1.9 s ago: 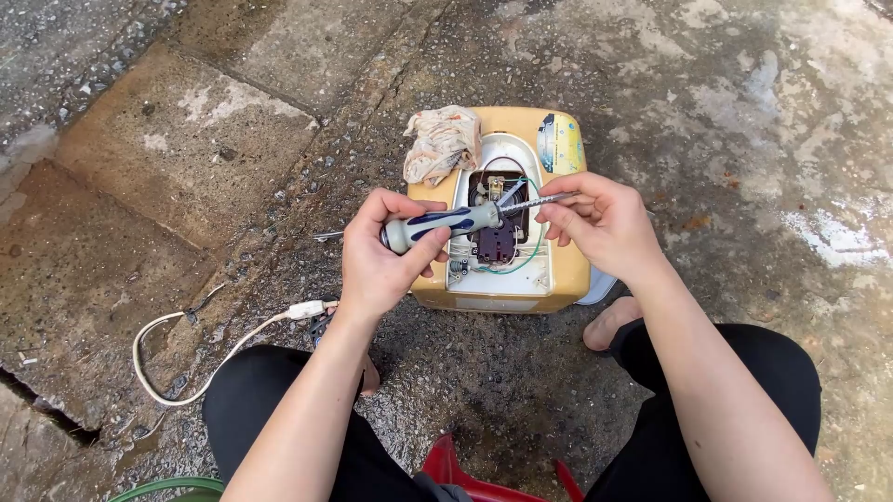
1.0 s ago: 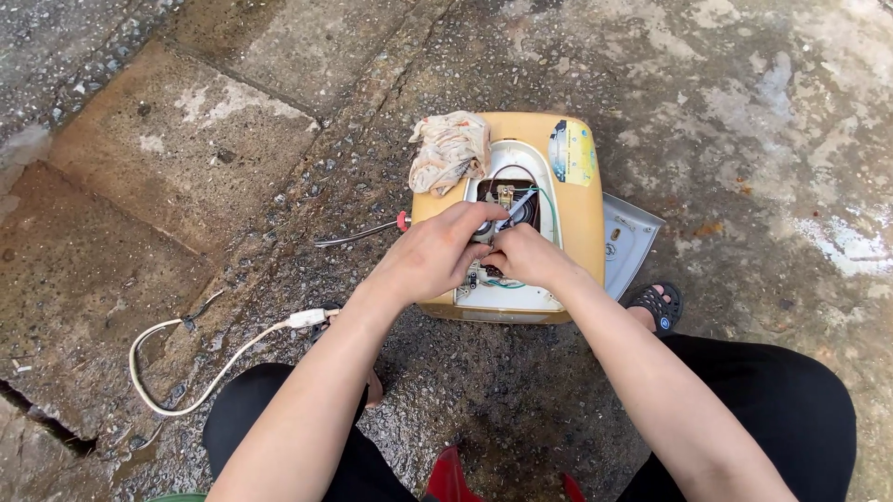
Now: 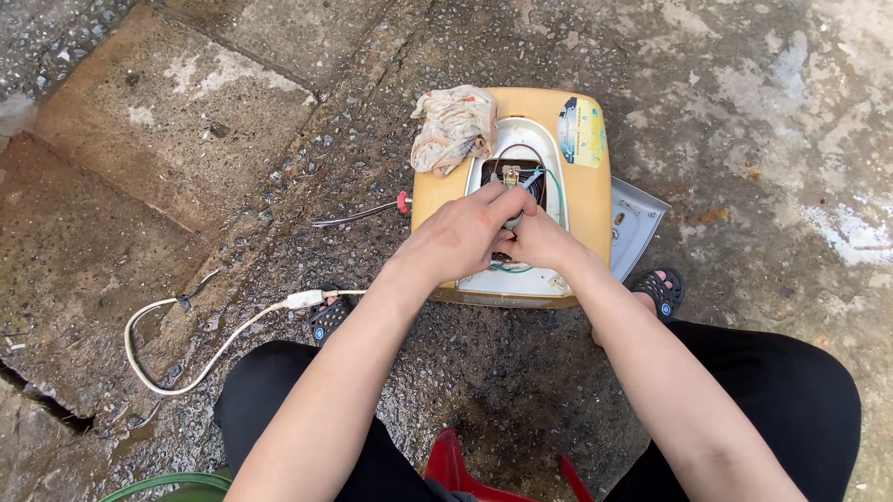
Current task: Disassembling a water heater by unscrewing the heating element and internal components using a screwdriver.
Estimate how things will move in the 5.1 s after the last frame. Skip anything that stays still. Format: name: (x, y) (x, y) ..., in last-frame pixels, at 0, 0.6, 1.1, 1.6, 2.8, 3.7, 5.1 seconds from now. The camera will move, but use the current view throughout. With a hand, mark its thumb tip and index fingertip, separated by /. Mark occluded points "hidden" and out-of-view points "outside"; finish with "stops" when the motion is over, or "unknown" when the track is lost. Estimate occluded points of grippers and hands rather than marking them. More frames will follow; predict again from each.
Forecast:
left hand: (512, 234)/(521, 218) (529, 229)/(510, 206) (511, 227)/(525, 209) (531, 229)/(521, 203) (522, 234)/(522, 220) (480, 258)/(484, 241) (514, 231)/(514, 207)
right hand: (496, 241)/(507, 236) (495, 248)/(501, 229) (486, 245)/(498, 215) (469, 240)/(486, 212) (516, 243)/(514, 228) (534, 242)/(495, 229) (517, 247)/(500, 206)

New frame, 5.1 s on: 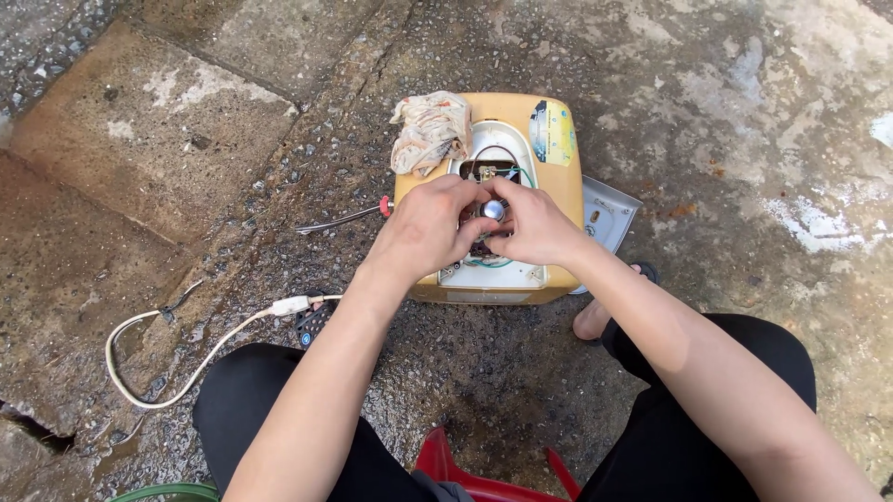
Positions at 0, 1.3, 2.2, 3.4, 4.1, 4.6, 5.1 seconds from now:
grey and blue screwdriver: (491, 213) hidden (469, 215) hidden (481, 214) (490, 220) (486, 207)
left hand: (489, 224)/(489, 202) (519, 253)/(500, 215) (494, 230)/(472, 205) (485, 224)/(495, 220) (501, 219)/(482, 204) (491, 229)/(504, 207) (502, 225)/(493, 193)
right hand: (494, 242)/(477, 204) (481, 249)/(468, 179) (470, 245)/(461, 182) (482, 233)/(480, 217) (479, 232)/(476, 228) (481, 241)/(480, 237) (480, 254)/(498, 231)

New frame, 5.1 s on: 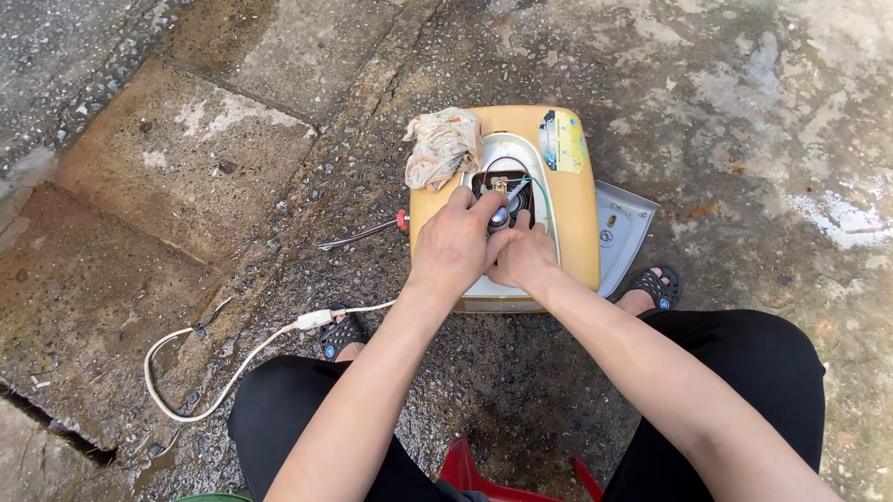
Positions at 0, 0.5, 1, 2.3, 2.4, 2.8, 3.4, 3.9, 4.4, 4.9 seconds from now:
grey and blue screwdriver: (497, 218) (479, 211) (477, 212) hidden hidden hidden hidden hidden (487, 239) (471, 232)
left hand: (512, 235)/(502, 204) (497, 225)/(486, 198) (487, 226)/(485, 198) (485, 235)/(487, 218) (489, 235)/(490, 217) (487, 222)/(466, 207) (490, 238)/(490, 224) (484, 250)/(507, 241) (467, 250)/(491, 233) (473, 253)/(482, 225)
right hand: (494, 263)/(511, 240) (484, 257)/(499, 221) (484, 257)/(498, 225) (521, 260)/(503, 219) (501, 251)/(493, 220) (489, 226)/(483, 228) (493, 232)/(504, 237) (474, 244)/(487, 235) (482, 245)/(490, 244) (472, 249)/(491, 255)

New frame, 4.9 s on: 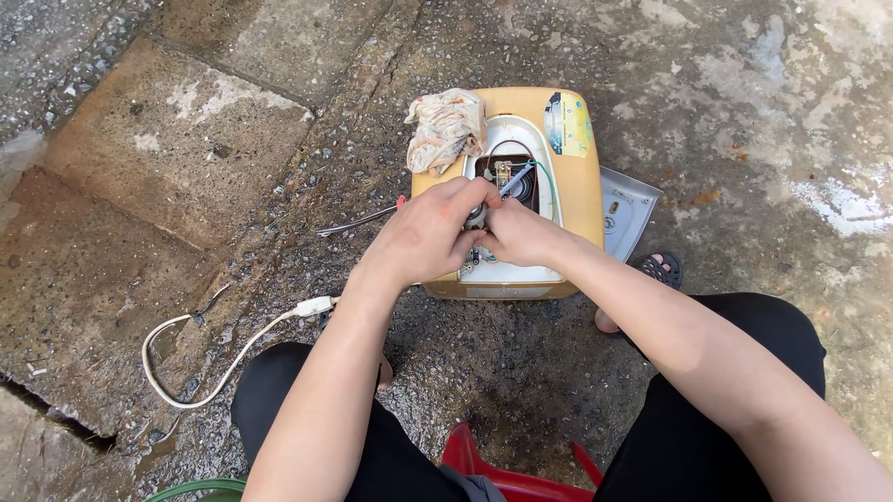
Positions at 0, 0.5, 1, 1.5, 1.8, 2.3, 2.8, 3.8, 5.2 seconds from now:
left hand: (480, 237)/(490, 208) (483, 241)/(489, 217) (485, 241)/(489, 219) (484, 240)/(490, 220) (483, 240)/(490, 222) (492, 245)/(489, 219) (473, 243)/(481, 221) (496, 226)/(476, 205) (492, 208)/(502, 198)
right hand: (476, 233)/(495, 240) (478, 234)/(498, 241) (477, 238)/(496, 237) (479, 238)/(498, 239) (479, 239)/(491, 238) (475, 262)/(498, 245) (469, 239)/(486, 239) (481, 219)/(483, 229) (493, 185)/(502, 194)

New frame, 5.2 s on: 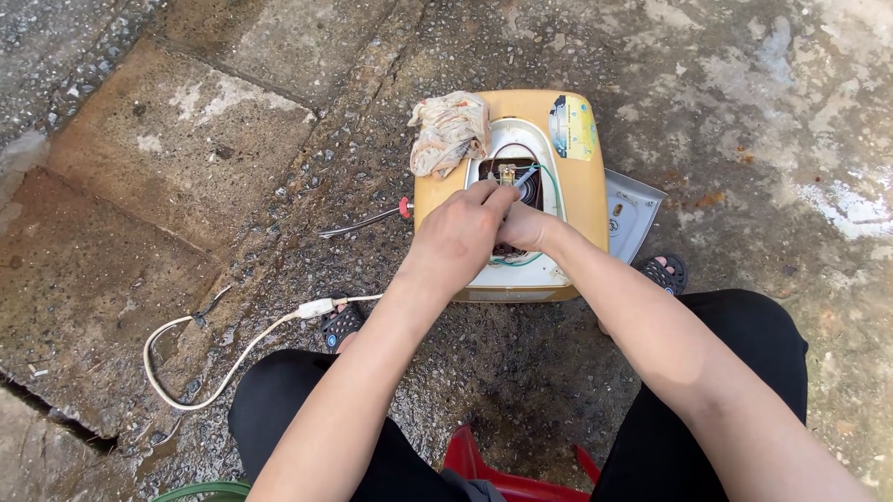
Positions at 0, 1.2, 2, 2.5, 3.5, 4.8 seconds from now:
left hand: (494, 216)/(504, 206) (518, 220)/(501, 202) (503, 212)/(509, 188) (500, 202)/(511, 185) (513, 225)/(516, 194) (497, 216)/(514, 209)
right hand: (494, 190)/(504, 199) (467, 227)/(489, 210) (461, 207)/(472, 191) (486, 214)/(487, 195) (498, 231)/(504, 227) (489, 233)/(498, 211)

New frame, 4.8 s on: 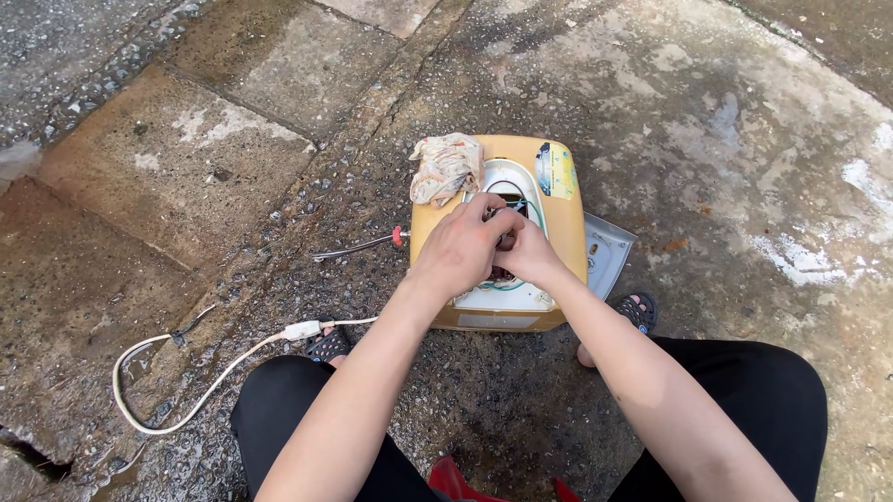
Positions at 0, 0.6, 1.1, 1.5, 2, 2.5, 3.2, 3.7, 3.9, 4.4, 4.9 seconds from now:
grey and blue screwdriver: (502, 234) hidden hidden hidden (469, 227) (469, 235) (463, 228) (453, 240) (454, 233) (460, 260) hidden
left hand: (497, 237)/(512, 232) (490, 254)/(517, 238) (487, 258)/(496, 222) (502, 230)/(477, 208) (496, 235)/(471, 217) (490, 250)/(481, 219) (476, 245)/(484, 196) (479, 214)/(441, 222) (476, 241)/(459, 186) (474, 228)/(458, 200) (483, 219)/(465, 210)
right hand: (485, 257)/(494, 238) (470, 283)/(479, 279) (478, 276)/(482, 285) (475, 275)/(481, 281) (472, 283)/(485, 282) (467, 278)/(478, 279) stops

